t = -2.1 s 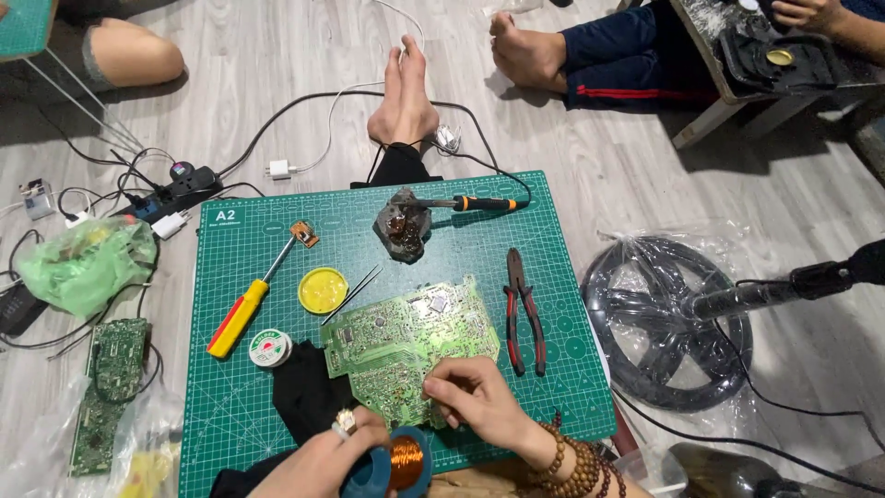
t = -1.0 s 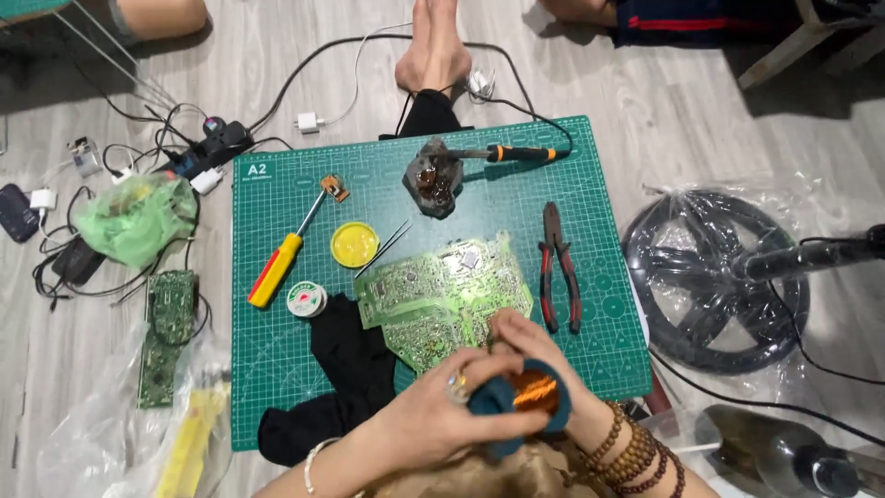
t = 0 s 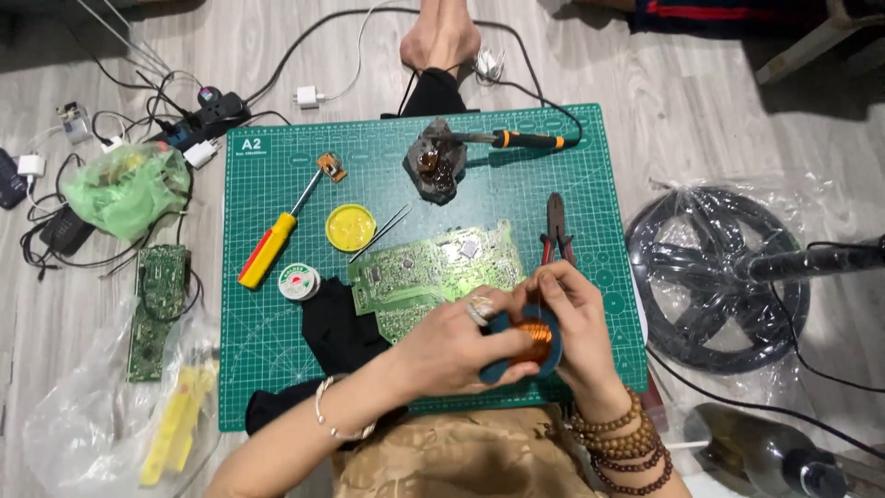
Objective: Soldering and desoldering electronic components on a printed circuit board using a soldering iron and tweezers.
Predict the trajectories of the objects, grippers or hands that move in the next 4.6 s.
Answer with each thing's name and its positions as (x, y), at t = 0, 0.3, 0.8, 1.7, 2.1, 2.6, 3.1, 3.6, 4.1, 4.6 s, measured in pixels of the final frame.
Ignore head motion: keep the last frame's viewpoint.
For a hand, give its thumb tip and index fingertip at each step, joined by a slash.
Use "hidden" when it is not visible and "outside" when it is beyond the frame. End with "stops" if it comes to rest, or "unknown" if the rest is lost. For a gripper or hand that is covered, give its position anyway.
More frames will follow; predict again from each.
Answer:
blue spool of copper wire: (526, 343) (542, 315) (515, 295) hidden hidden hidden hidden hidden hidden hidden
left hand: (534, 363)/(528, 342) (543, 334)/(553, 328) (532, 321)/(531, 277) (540, 175)/(541, 167) (552, 176)/(548, 174) (551, 183)/(541, 180) (547, 188)/(549, 178) (541, 190)/(537, 182) (538, 188)/(534, 183) (551, 191)/(546, 184)
right hand: (544, 273)/(532, 289) (568, 250)/(554, 268) (563, 242)/(546, 261) (584, 142)/(572, 153) (612, 148)/(597, 160) (574, 181)/(579, 159) (565, 191)/(566, 186) (562, 191)/(560, 187) (578, 187)/(578, 183) (545, 244)/(580, 229)

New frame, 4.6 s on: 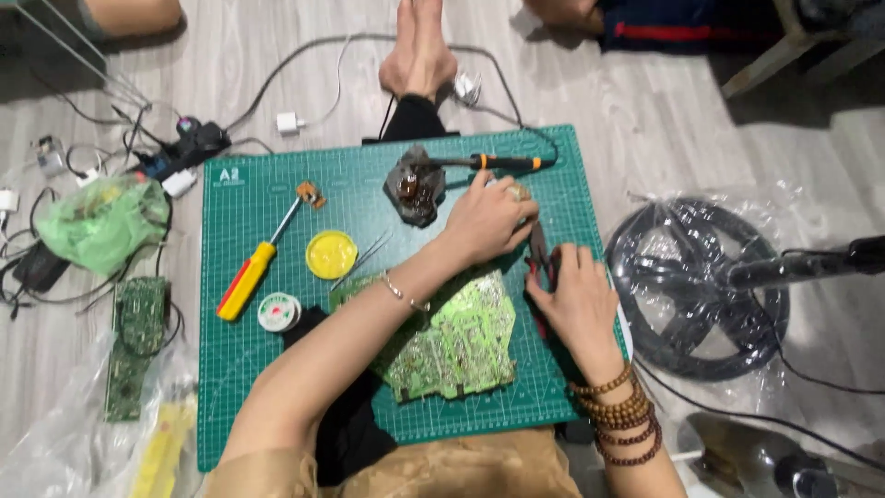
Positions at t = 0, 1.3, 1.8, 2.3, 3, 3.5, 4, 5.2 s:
red and black pliers: (542, 271) (569, 292) (569, 270) (566, 261) (565, 262) (567, 264) (566, 267) (568, 272)
left hand: (529, 226)/(524, 218) (534, 224)/(534, 220) (536, 223)/(532, 222) (535, 227)/(530, 225) (533, 229)/(529, 226) (533, 229)/(529, 228) (532, 231)/(533, 222) (542, 231)/(542, 224)
right hand: (528, 276)/(560, 259) (572, 312)/(569, 314) (564, 314)/(571, 310) (560, 301)/(571, 298) (560, 296)/(569, 295) (560, 294)/(577, 281) (561, 291)/(577, 275) (565, 291)/(578, 290)

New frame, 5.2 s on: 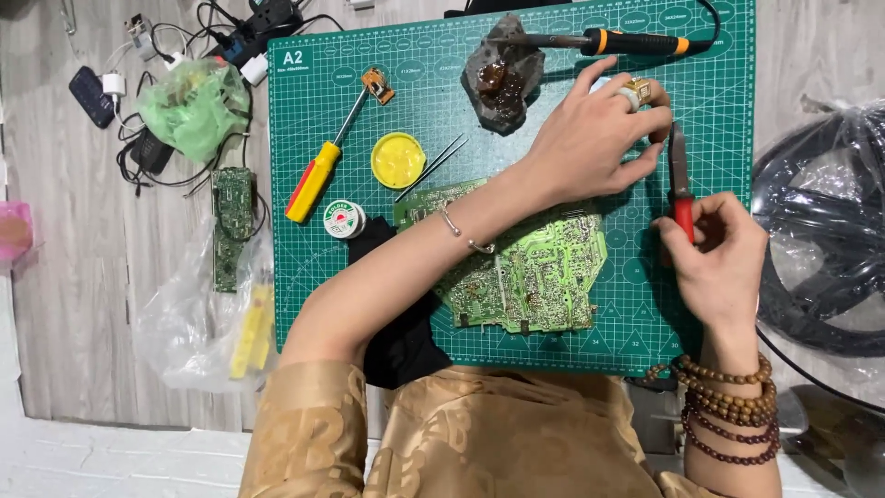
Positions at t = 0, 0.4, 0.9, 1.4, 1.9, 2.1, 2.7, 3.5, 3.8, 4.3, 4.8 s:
blue spool of copper wire: (608, 100) (607, 98) (601, 100) (601, 99) (590, 113) (575, 111) (570, 96) (577, 92) (579, 97) stops
red and black pliers: (682, 208) (672, 212) (668, 215) (668, 215) (662, 226) (659, 204) (664, 210) (660, 234) stops
left hand: (652, 144)/(654, 135) (653, 144)/(650, 134) (652, 145)/(649, 131) (652, 148)/(649, 133) (637, 161)/(642, 145) (628, 163)/(634, 141) (619, 139)/(616, 134) (628, 142)/(624, 140) (630, 146)/(627, 142) stops
right hand: (664, 225)/(683, 226) (662, 227)/(671, 218) (659, 230)/(668, 225) (656, 228)/(666, 225) (657, 237)/(663, 231) (653, 220)/(663, 214) (648, 212)/(679, 215) (651, 148)/(655, 143) (658, 146)/(661, 136) (654, 153)/(659, 143) (650, 156)/(655, 146)

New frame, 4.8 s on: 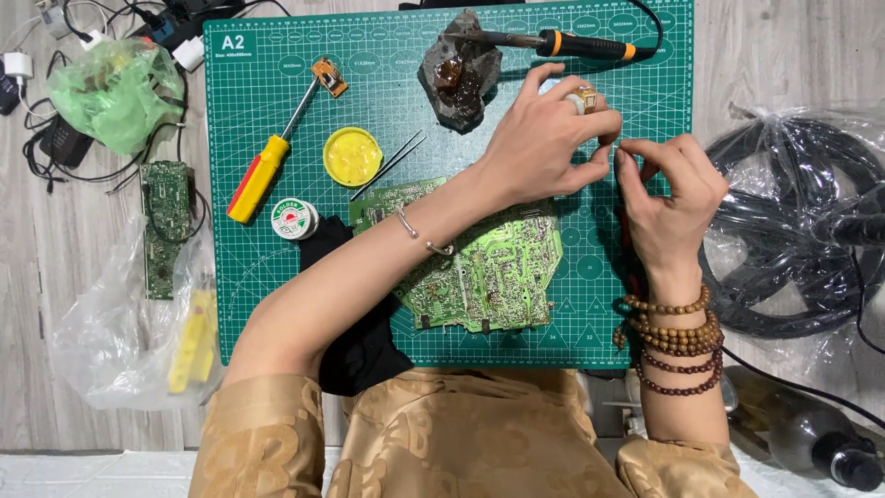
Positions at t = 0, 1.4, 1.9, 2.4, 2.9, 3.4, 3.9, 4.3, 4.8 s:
blue spool of copper wire: (556, 95) (556, 98) (559, 97) (559, 92) (560, 94) (556, 97) (558, 98) (555, 98) (534, 104)
left hand: (604, 148)/(602, 139) (606, 145)/(601, 142) (607, 146)/(602, 143) (606, 141)/(606, 136) (607, 143)/(605, 138) (602, 144)/(602, 138) (604, 143)/(602, 140) (599, 142)/(598, 140) (576, 138)/(585, 124)
right hand: (619, 153)/(624, 143) (624, 150)/(628, 143) (623, 151)/(622, 145) (625, 154)/(625, 148) (631, 147)/(630, 146) (625, 149)/(628, 150) (621, 159)/(620, 161) (629, 157)/(628, 160) (639, 157)/(640, 160)

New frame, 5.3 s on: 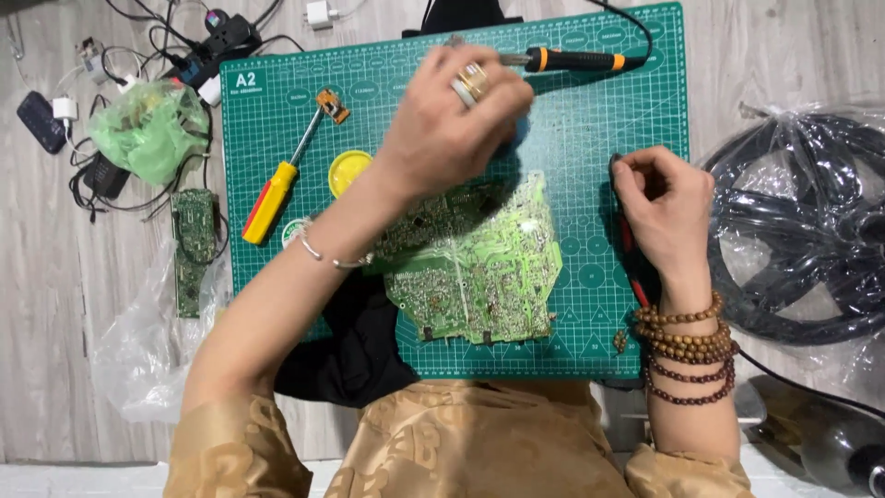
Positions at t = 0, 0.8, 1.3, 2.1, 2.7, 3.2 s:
blue spool of copper wire: (487, 122) (226, 121) (224, 124) (250, 115) stops
metal tweezers: (389, 180) (389, 180) (377, 199) (581, 154) (575, 171) (563, 195)
left hand: (524, 102)/(524, 94) (262, 82)/(258, 80) (286, 109)/(257, 79) (279, 197)/(280, 177) (363, 248)/(365, 231) (357, 267)/(369, 258)
right hand: (615, 167)/(615, 168) (523, 234)/(513, 218) (401, 180)/(407, 179) (574, 154)/(581, 147) (565, 172)/(565, 176) (551, 190)/(566, 197)

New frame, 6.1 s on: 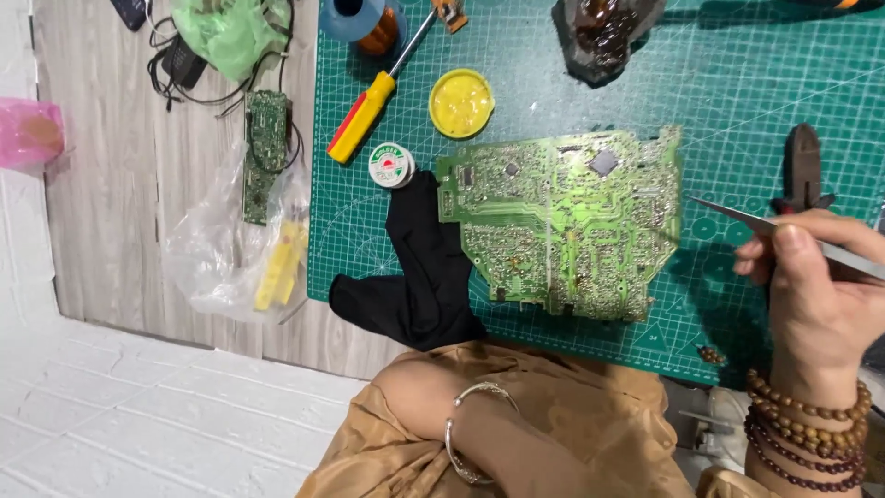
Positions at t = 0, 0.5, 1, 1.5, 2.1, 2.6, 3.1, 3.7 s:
metal tweezers: (785, 235) (749, 290) (704, 299) (679, 311) (625, 328) (624, 342) (651, 354) (647, 353)
right hand: (787, 227)/(782, 224) (728, 289)/(720, 268) (672, 288)/(673, 279) (652, 309)/(652, 293) (610, 320)/(608, 306) (612, 320)/(610, 316) (622, 336)/(626, 332) (619, 348)/(625, 338)

